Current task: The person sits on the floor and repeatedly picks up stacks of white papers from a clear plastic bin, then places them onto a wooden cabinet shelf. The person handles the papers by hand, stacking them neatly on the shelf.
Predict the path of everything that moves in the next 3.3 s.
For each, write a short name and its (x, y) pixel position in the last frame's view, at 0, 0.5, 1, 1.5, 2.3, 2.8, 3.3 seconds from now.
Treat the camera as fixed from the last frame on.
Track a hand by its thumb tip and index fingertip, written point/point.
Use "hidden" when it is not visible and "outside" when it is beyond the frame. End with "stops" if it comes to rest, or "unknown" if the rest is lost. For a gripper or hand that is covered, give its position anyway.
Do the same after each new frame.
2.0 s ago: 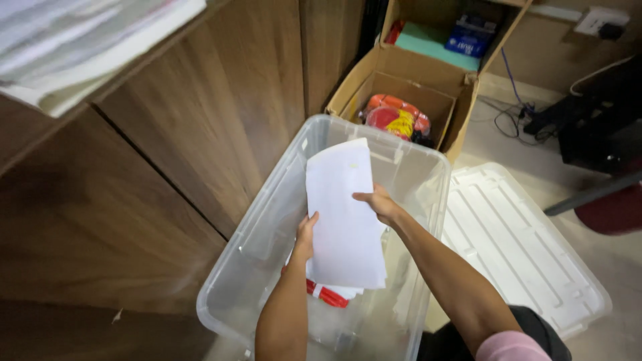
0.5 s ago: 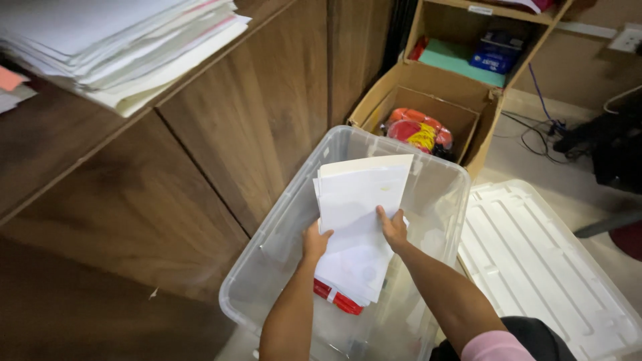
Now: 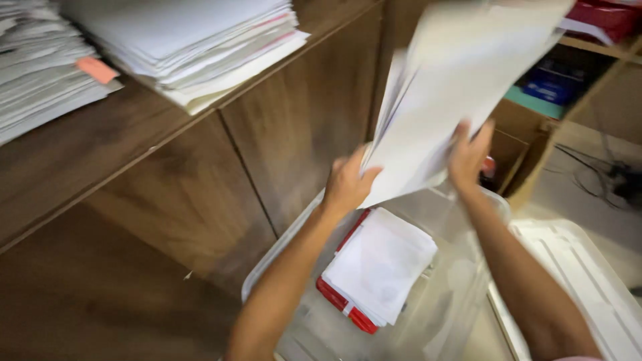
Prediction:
stack of white papers: (446, 100) (213, 72) (129, 61) (129, 42) (125, 55) (110, 56) (147, 75)
left hand: (379, 168)/(372, 149) (178, 101)/(138, 67) (79, 89)/(64, 90) (140, 93)/(83, 61) (139, 100)/(107, 97) (127, 93)/(90, 80) (136, 101)/(107, 86)
right hand: (461, 120)/(473, 112) outside/(277, 9) (228, 60)/(240, 60) (227, 33)/(234, 7) (217, 25)/(223, 13) (205, 67)/(202, 47) (292, 119)/(295, 116)

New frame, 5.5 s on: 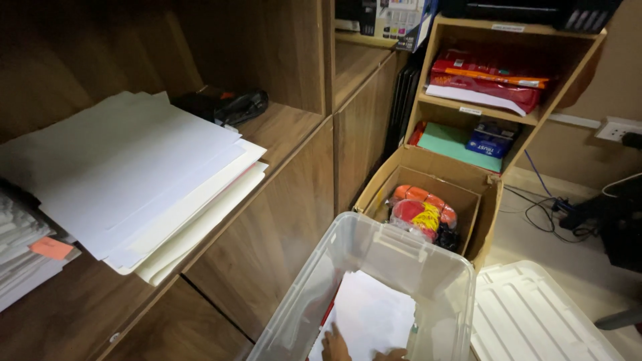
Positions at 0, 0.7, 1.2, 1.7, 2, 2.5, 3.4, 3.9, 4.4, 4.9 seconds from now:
stack of white papers: (369, 321) (374, 326) (365, 336) (381, 313) (382, 305) (375, 305) (346, 210) (145, 149) (111, 152) (111, 156)
left hand: (343, 360)/(336, 337) (346, 350)/(334, 330) (353, 356)/(330, 329) (363, 318)/(351, 292) (364, 317)/(361, 297) (355, 321)/(347, 307) (333, 277)/(299, 245) (89, 183)/(16, 136) (102, 169)/(32, 137) (147, 206)/(125, 181)

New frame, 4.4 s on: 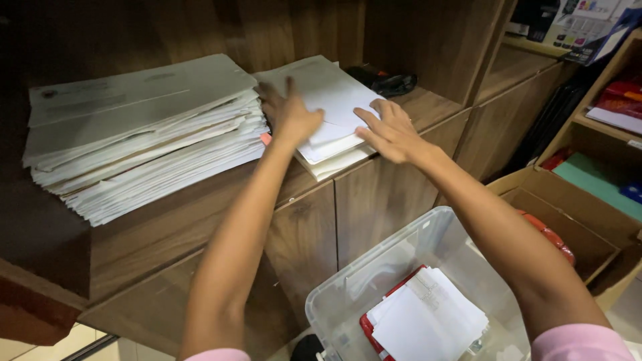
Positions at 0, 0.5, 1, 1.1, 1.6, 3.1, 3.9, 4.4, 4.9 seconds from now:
stack of white papers: (319, 100) (318, 103) (316, 145) stops
white papers with printed diagram: (426, 319) (426, 319) (426, 319) (426, 319) (439, 346) (421, 356) outside stops
left hand: (315, 109)/(287, 79) (340, 138)/(329, 120) (429, 234)/(432, 217) (443, 284)/(448, 271) (414, 354)/(407, 334) (393, 353)/(395, 347) (394, 351)/(389, 338) (389, 348)/(387, 343) (392, 354)/(386, 343)
right hand: (360, 131)/(356, 109) (357, 124)/(358, 101) (477, 201)/(475, 205) (469, 249)/(471, 254) outside outside outside outside (447, 354)/outside

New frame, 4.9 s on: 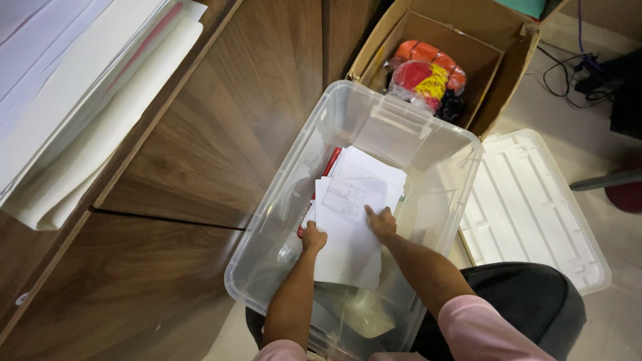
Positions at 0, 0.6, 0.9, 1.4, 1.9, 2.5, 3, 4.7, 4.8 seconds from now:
white papers with printed diagram: (348, 231) (345, 231) (345, 233) (346, 231) (349, 212) (315, 85) outside (31, 58) (31, 58)
left hand: (321, 231)/(313, 224) (327, 220)/(314, 223) (323, 213)/(316, 221) (330, 227)/(319, 221) (327, 205)/(319, 194) (181, 91)/(80, 38) outside unknown
right hand: (364, 210)/(381, 216) (360, 227)/(374, 215) (363, 226)/(369, 218) (361, 207)/(368, 214) (362, 194)/(364, 191) outside outside (304, 8)/outside (346, 69)/(349, 70)

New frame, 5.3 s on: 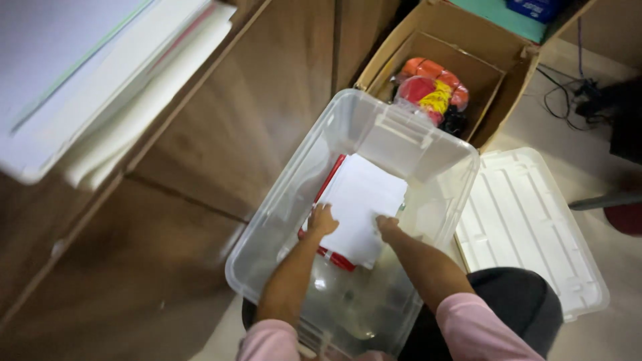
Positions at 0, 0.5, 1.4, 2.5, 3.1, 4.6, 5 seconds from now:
stack of white papers: (358, 209) (362, 211) (355, 230) (363, 229) (361, 231) (355, 248) (356, 248)
left hand: (335, 221)/(331, 207) (340, 220)/(330, 208) (340, 226)/(324, 209) (337, 222)/(338, 199) (342, 227)/(334, 204) (336, 234)/(328, 220) (336, 234)/(332, 221)
right hand: (375, 226)/(379, 227) (376, 230)/(398, 229) (370, 245)/(380, 249) (386, 242)/(391, 240) (381, 241)/(384, 239) (370, 244)/(390, 246) (370, 244)/(389, 253)

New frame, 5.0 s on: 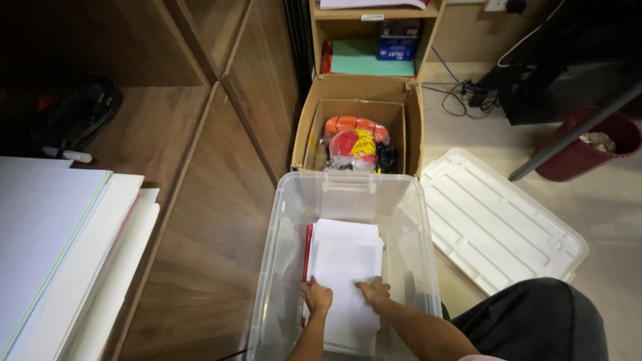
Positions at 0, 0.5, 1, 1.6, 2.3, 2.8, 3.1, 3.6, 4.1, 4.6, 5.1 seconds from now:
stack of white papers: (345, 293) (343, 281) (341, 277) (344, 272) (336, 254) (339, 248) (334, 259) (339, 263) (334, 243) (296, 197) (58, 230)
left hand: (322, 288)/(313, 278) (326, 284)/(312, 268) (331, 282)/(316, 262) (319, 279)/(309, 266) (312, 256)/(305, 253) (318, 265)/(312, 259) (312, 268)/(310, 263) (322, 272)/(317, 271) (319, 268)/(314, 266) (290, 244)/(280, 237) (34, 301)/outside
right hand: (356, 283)/(378, 282) (356, 276)/(377, 272) (351, 277)/(371, 270) (362, 281)/(365, 275) (358, 251)/(360, 249) (357, 252)/(371, 235) (352, 260)/(351, 250) (359, 260)/(360, 255) (354, 253)/(355, 249) (322, 196)/(321, 187) (162, 160)/(156, 133)

